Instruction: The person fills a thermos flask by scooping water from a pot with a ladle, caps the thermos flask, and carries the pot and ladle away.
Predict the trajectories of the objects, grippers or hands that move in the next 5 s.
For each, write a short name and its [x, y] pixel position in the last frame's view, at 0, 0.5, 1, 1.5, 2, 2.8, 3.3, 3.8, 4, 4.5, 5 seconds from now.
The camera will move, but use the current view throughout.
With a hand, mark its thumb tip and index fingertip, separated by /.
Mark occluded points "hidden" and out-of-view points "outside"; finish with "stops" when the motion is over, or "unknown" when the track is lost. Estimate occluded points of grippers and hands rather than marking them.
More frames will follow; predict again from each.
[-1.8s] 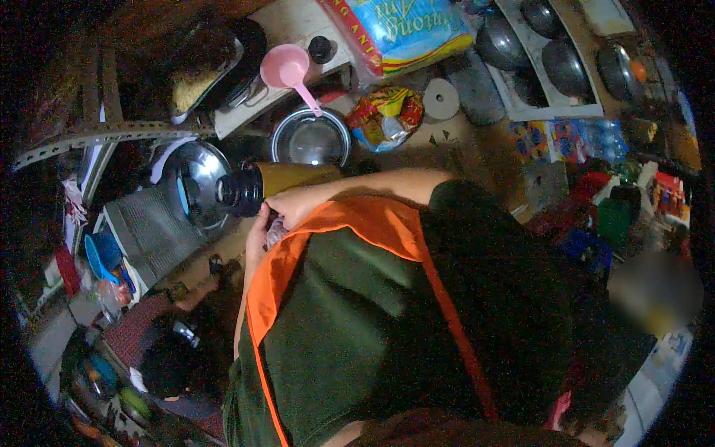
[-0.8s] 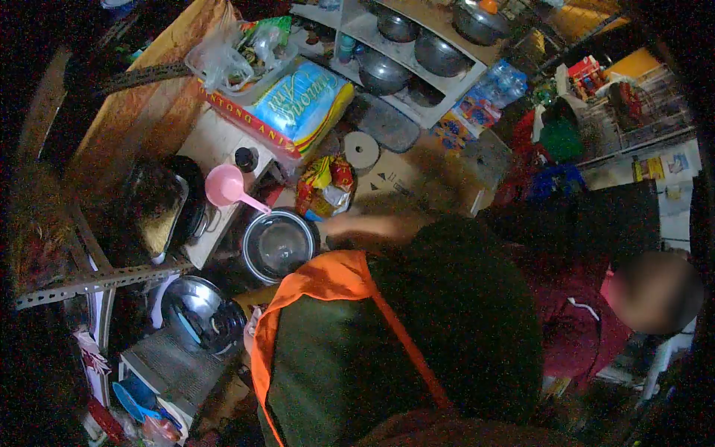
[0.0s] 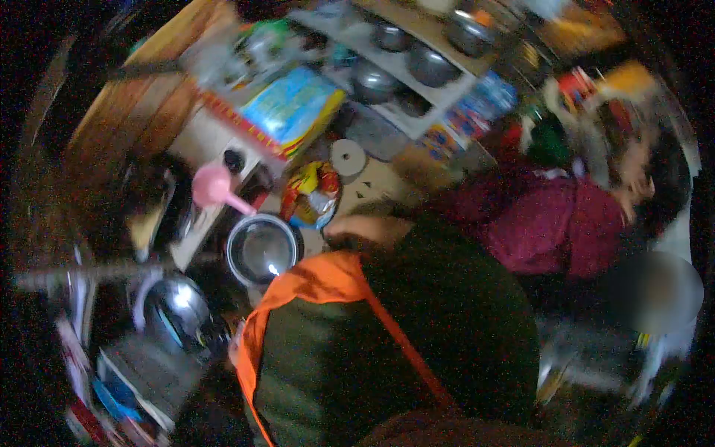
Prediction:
gold thermos flask with black top: [221, 333] [257, 335] [250, 328] [241, 312] [232, 309] [228, 296] [221, 295] stops
pink plastic ladle: [214, 187] [214, 187] [214, 187] [214, 187] [214, 187] [214, 187] [214, 187] [206, 188] [206, 187] [233, 231] [238, 227]
round metal pot: [264, 250] [264, 250] [264, 250] [264, 250] [245, 247] [245, 250] [245, 250] [245, 250] [245, 250] [239, 248] [235, 249]
pale pink patterned rag: [239, 339] [285, 332] [276, 341] [261, 316] [255, 307] [253, 303] [258, 294] [258, 277] [250, 287] [253, 277] [250, 273]
left hand: [222, 326]/[230, 316] [256, 343]/[260, 341] [252, 340]/[254, 339] [241, 319]/[245, 317] [238, 310]/[242, 310] [242, 302]/[239, 309] [251, 290]/[249, 290] [248, 288]/[249, 285] [244, 290]/[246, 285] [235, 279]/[237, 272] [234, 276]/[233, 268]
right hand: [332, 240]/[329, 232] [343, 200]/[341, 197] [334, 245]/[333, 240] [300, 228]/[299, 224] [271, 238]/[268, 234] [255, 217]/[252, 214] [223, 180]/[219, 197] [216, 188]/[212, 188] [228, 185]/[218, 186] [261, 222]/[256, 222] [251, 227]/[249, 223]

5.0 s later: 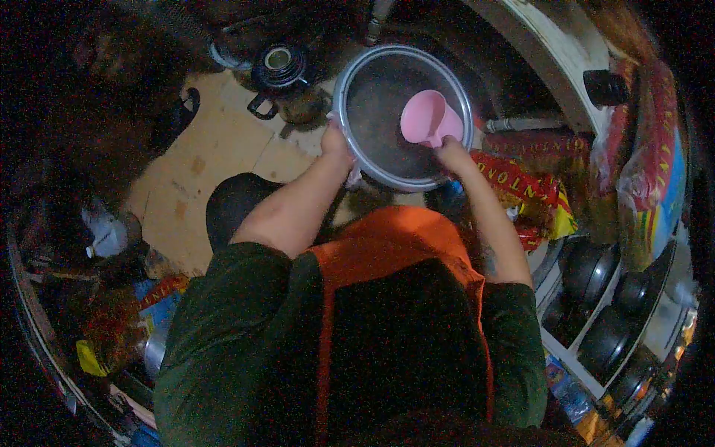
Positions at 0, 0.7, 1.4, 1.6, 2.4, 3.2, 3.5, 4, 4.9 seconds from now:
pink plastic ladle: [430, 120] [426, 123] [411, 100] [407, 95] [432, 97] [470, 121] [464, 124] [454, 109] [459, 108]
round metal pot: [402, 117] [403, 129] [404, 120] [403, 119] [399, 127] [412, 135] stops
pale pink patterned rag: [344, 151] [349, 162] [353, 149] [352, 147] [327, 146] [309, 133] [314, 154] [330, 212] [314, 239]
left hand: [335, 117]/[350, 115] [339, 124]/[358, 121] [356, 120]/[365, 131] [356, 120]/[364, 135] [321, 124]/[326, 132] [344, 120]/[342, 110] [338, 144]/[337, 140] [309, 218]/[293, 198] [286, 96]/[279, 87]
right hand: [438, 147]/[442, 143] [415, 139]/[421, 140] [400, 113]/[398, 102] [405, 101]/[406, 96] [455, 141]/[453, 147] [483, 178]/[480, 176] [482, 177]/[478, 174] [470, 155]/[471, 156] [472, 168]/[472, 167]

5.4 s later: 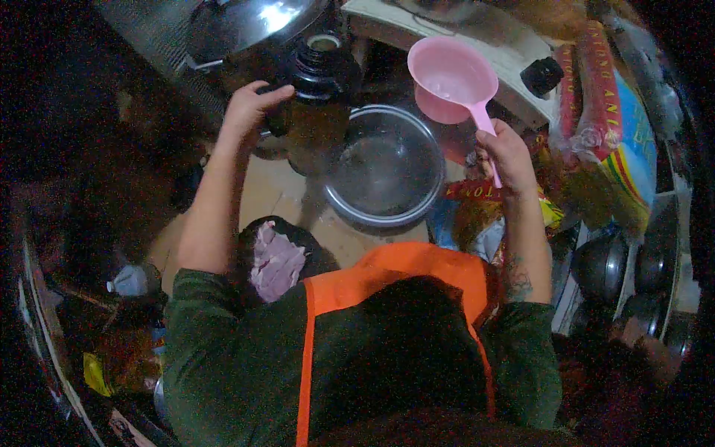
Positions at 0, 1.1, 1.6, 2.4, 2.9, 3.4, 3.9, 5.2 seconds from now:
gold thermos flask with black top: [320, 106] [341, 127] [341, 127] [339, 127] stops
pink plastic ladle: [452, 79] [444, 41] [445, 35] [446, 21] [448, 16] [448, 10] [447, 5] outside
left hand: [293, 89]/[271, 84] [336, 102]/[316, 102] [337, 103]/[321, 106] [333, 103]/[316, 105] [331, 104]/[314, 106] [330, 107]/[310, 107] [328, 105]/[311, 109] [325, 107]/[305, 104]
right hand: [479, 132]/[481, 133] [475, 98]/[474, 96] [476, 91]/[478, 86] [479, 82]/[482, 78] [482, 75]/[484, 67] [484, 72]/[487, 64] [485, 67]/[490, 60] [479, 67]/[489, 53]

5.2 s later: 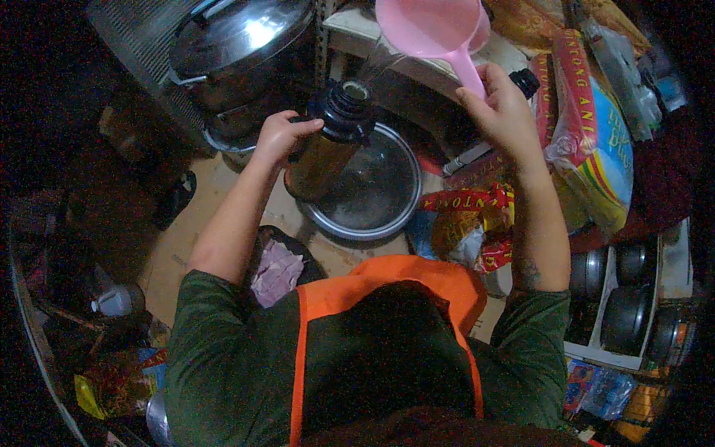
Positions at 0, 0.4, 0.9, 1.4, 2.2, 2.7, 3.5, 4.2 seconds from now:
gold thermos flask with black top: [328, 141] [329, 141] [329, 141] [326, 143] [229, 165] [250, 170] stops
pink plastic ladle: [432, 26] [426, 27] [410, 31] [382, 47] [382, 132] [376, 159] [372, 165] [380, 150]
pale pink patterned rag: [276, 272] [276, 272] [276, 272] [276, 272] [276, 272] [276, 272] [268, 274] [280, 215]
left hand: [322, 124]/[301, 119] [321, 125]/[299, 121] [320, 125]/[305, 125] [316, 127]/[301, 124] [204, 164]/[201, 167] [225, 173]/[219, 178] [272, 275]/[272, 256] [283, 192]/[284, 197]
right hand: [463, 91]/[473, 76] [454, 94]/[467, 79] [438, 105]/[451, 88] [415, 117]/[425, 101] [407, 175]/[411, 172] [396, 195]/[400, 192] [381, 182]/[385, 184] [387, 175]/[391, 168]

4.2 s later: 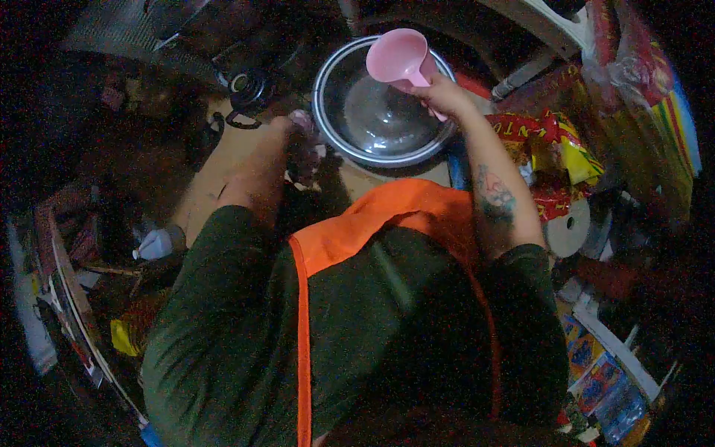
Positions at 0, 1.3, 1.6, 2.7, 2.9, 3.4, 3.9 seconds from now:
pink plastic ladle: [400, 60] [430, 69] [435, 70] [395, 53] [388, 51] [394, 69] [402, 95]
round metal pot: [384, 102] [384, 102] [384, 102] [376, 88] [370, 86] [379, 82] [384, 83]
pale pink patterned rag: [303, 143] [335, 134] [331, 130] [327, 90] [322, 88] [332, 79] [340, 77]
left hand: [300, 118]/[302, 123] [329, 106]/[339, 111] [323, 113]/[318, 119] [320, 69]/[306, 73] [318, 65]/[306, 68] [328, 56]/[313, 58] [336, 55]/[324, 54]
right hand: [409, 89]/[417, 83] [441, 104]/[450, 91] [444, 107]/[452, 90] [434, 85]/[427, 80] [434, 84]/[426, 78] [427, 89]/[431, 90] [434, 112]/[441, 107]

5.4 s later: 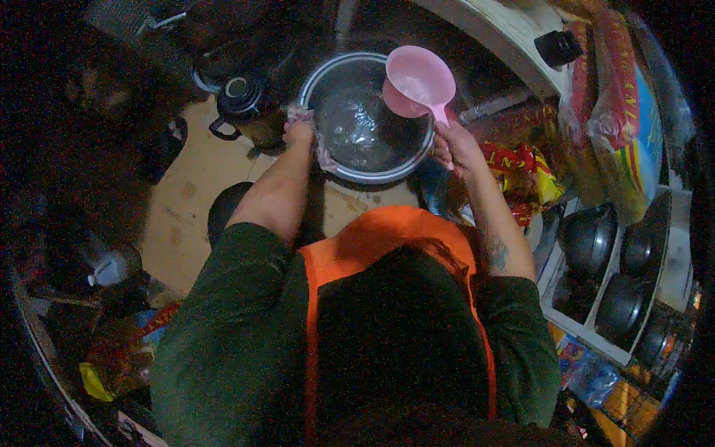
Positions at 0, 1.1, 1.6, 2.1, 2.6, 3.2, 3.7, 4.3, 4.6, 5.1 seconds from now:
gold thermos flask with black top: [251, 110] [251, 110] [257, 108] [246, 103] [301, 81] [315, 83] stops
pink plastic ladle: [420, 83] [425, 84] [425, 83] [443, 59] [438, 21] outside outside outside outside outside
pale pink patterned rag: [311, 134] [269, 224] stops
left hand: [308, 117]/[296, 120] [229, 121]/[213, 117] [239, 114]/[234, 114] [211, 109]/[205, 108] [259, 68]/[245, 65] [282, 67]/[263, 64] [284, 69]/[265, 69] [285, 72]/[268, 71] [283, 72]/[265, 72] [279, 74]/[263, 72]
right hand: [439, 124]/[440, 129] [443, 129]/[442, 128] [447, 130]/[447, 134] [468, 119]/[469, 121] [487, 95]/[485, 99] [470, 71]/[469, 78] [456, 66]/[458, 63] [461, 56]/[461, 50] [466, 55]/[465, 48] [470, 50]/[466, 37]

